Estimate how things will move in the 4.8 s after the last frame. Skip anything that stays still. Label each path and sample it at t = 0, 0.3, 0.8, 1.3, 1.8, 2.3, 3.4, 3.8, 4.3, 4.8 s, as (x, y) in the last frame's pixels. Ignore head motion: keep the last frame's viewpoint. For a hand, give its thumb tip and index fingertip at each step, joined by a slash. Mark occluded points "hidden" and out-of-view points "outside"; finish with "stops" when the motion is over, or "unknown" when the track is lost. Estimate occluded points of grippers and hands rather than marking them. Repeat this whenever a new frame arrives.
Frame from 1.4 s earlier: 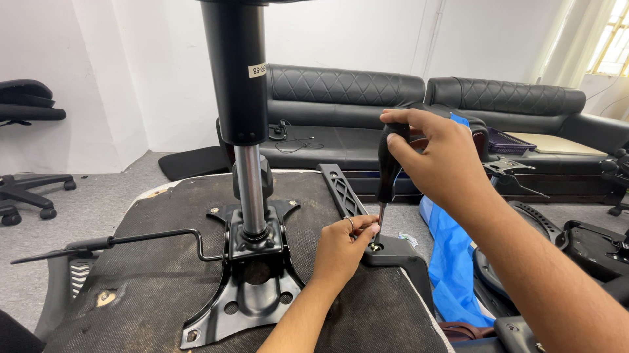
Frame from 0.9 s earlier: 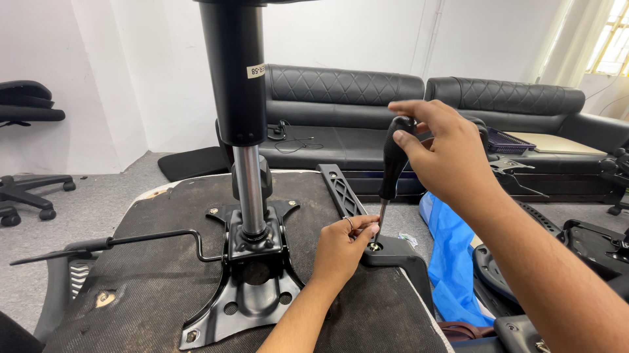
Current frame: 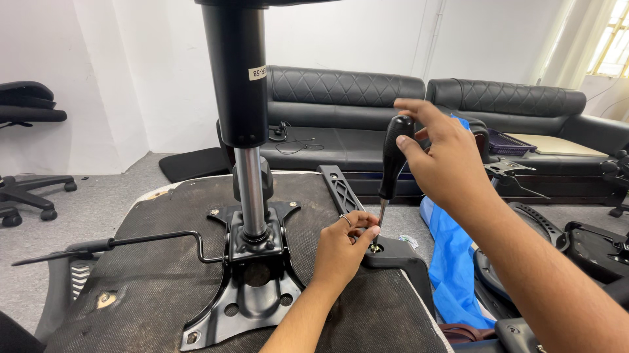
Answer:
left hand: (377, 229)/(377, 225) (382, 233)/(381, 229) (385, 235)/(385, 227) (387, 239)/(389, 225) (386, 239)/(389, 225) stops
right hand: (400, 141)/(397, 105) (381, 145)/(391, 117) (398, 138)/(397, 110) (392, 137)/(395, 117) (394, 136)/(402, 116) (387, 137)/(401, 119) (396, 135)/(394, 119) (382, 142)/(390, 116) (383, 142)/(382, 115) (381, 148)/(403, 123)

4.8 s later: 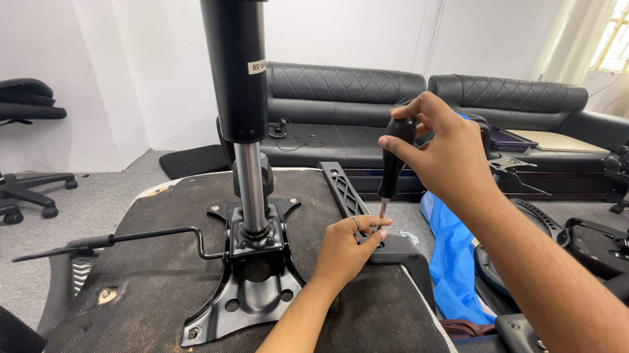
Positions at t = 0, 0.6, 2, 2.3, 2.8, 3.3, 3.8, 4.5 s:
left hand: (383, 233)/(389, 222) (377, 228)/(383, 221) (374, 225)/(372, 212) (373, 224)/(372, 211) (378, 228)/(379, 219) (379, 230)/(378, 219) (372, 224)/(376, 218) (371, 225)/(377, 217)
right hand: (382, 145)/(404, 119) (379, 141)/(401, 116) (398, 134)/(399, 111) (393, 132)/(402, 112) (384, 136)/(403, 112) (391, 134)/(407, 114) (395, 133)/(395, 106) (402, 128)/(409, 102)

